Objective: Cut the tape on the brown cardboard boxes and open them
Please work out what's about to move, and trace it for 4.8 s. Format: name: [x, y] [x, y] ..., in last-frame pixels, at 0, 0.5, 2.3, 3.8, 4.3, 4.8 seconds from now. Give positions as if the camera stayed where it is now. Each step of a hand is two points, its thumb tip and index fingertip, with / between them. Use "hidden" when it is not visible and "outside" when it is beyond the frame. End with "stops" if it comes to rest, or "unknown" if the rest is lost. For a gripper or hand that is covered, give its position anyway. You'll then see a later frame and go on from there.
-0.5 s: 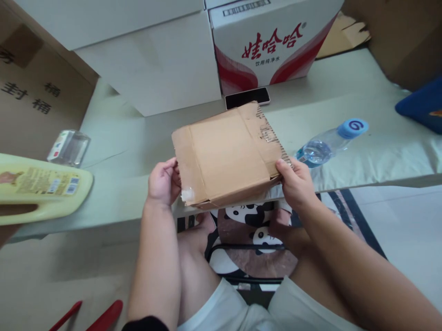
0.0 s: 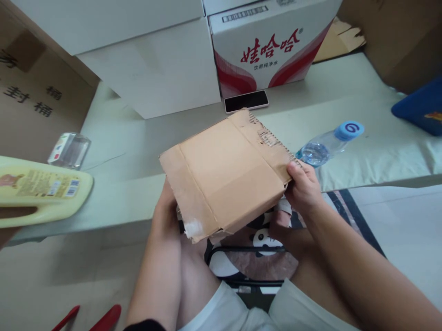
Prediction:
brown cardboard box: [224, 177] [219, 171] [366, 3] [347, 37] [336, 56] [336, 56]
right hand: [284, 162]/[275, 170] [282, 158]/[274, 155] [348, 79]/[347, 79] [319, 64]/[318, 62] [310, 75]/[313, 69] unknown

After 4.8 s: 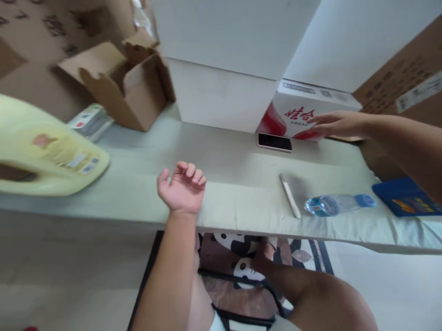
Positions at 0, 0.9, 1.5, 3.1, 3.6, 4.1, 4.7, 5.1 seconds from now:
brown cardboard box: [124, 90] [152, 108] [253, 197] [228, 181] [239, 161] [251, 172] [217, 192] [222, 190]
left hand: [161, 165]/[180, 171] [99, 187]/[108, 187] [192, 176]/[214, 174] [213, 166]/[220, 156] [239, 171]/[240, 175] [247, 187]/[240, 189] [231, 175]/[231, 168] [223, 176]/[228, 172]

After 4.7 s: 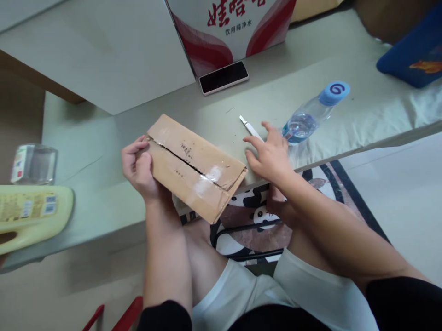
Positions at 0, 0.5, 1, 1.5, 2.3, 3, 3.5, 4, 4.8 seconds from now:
brown cardboard box: [193, 169] [196, 166] [206, 149] [208, 148] [206, 151] [177, 178] [188, 158] [213, 123] [213, 127]
white utility knife: [253, 132] [234, 145] [206, 194] [174, 229] [248, 161] [207, 138] stops
left hand: [151, 156]/[146, 148] [146, 161]/[145, 154] [137, 153]/[144, 153] [138, 149]/[145, 153] [128, 157]/[143, 149] unknown
right hand: [249, 151]/[245, 141] [248, 154]/[237, 143] [262, 182]/[249, 160] [248, 186]/[241, 182] [346, 151]/[299, 135] [245, 170]/[239, 173] [236, 190]/[233, 154] [235, 167]/[247, 153] [271, 130]/[278, 151]

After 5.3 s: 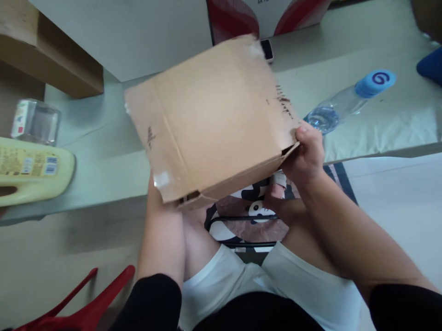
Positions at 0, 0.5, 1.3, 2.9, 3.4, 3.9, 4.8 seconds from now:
brown cardboard box: [210, 109] [191, 111] [205, 111] outside outside stops
brown cardboard box with torn flaps: [55, 60] [55, 60] [55, 60] [55, 60] [55, 60] [55, 60] [121, 107]

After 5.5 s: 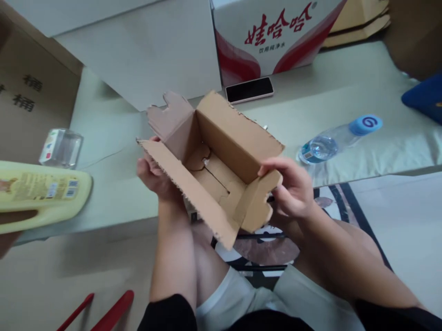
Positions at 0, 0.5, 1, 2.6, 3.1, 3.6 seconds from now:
brown cardboard box with torn flaps: [214, 167] [227, 181] [232, 181] [229, 157] [233, 164] [235, 170]
right hand: [267, 185]/[260, 168] [290, 191]/[279, 191] [295, 179]/[282, 185] unknown

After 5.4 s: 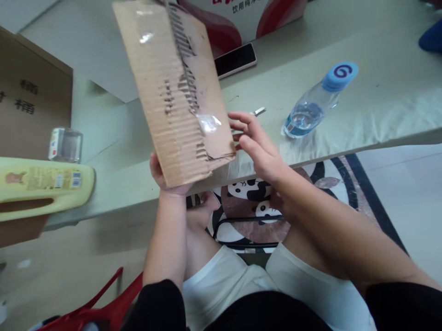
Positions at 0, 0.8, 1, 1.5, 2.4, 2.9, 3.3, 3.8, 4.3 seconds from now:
brown cardboard box with torn flaps: hidden [177, 97] [173, 97] [194, 124] [155, 149] [160, 149] [161, 147] [165, 145] [172, 145]
white utility knife: [254, 114] [254, 114] [254, 114] [254, 114] [254, 114] [254, 114] [254, 114] [254, 114] [255, 127]
right hand: [237, 140]/[222, 120] [238, 112]/[241, 122] [231, 118]/[231, 127] [221, 143]/[208, 140] [190, 189]/[184, 180] [197, 187]/[179, 175] [197, 185]/[183, 176] [232, 144]/[223, 130] [234, 143]/[230, 139]

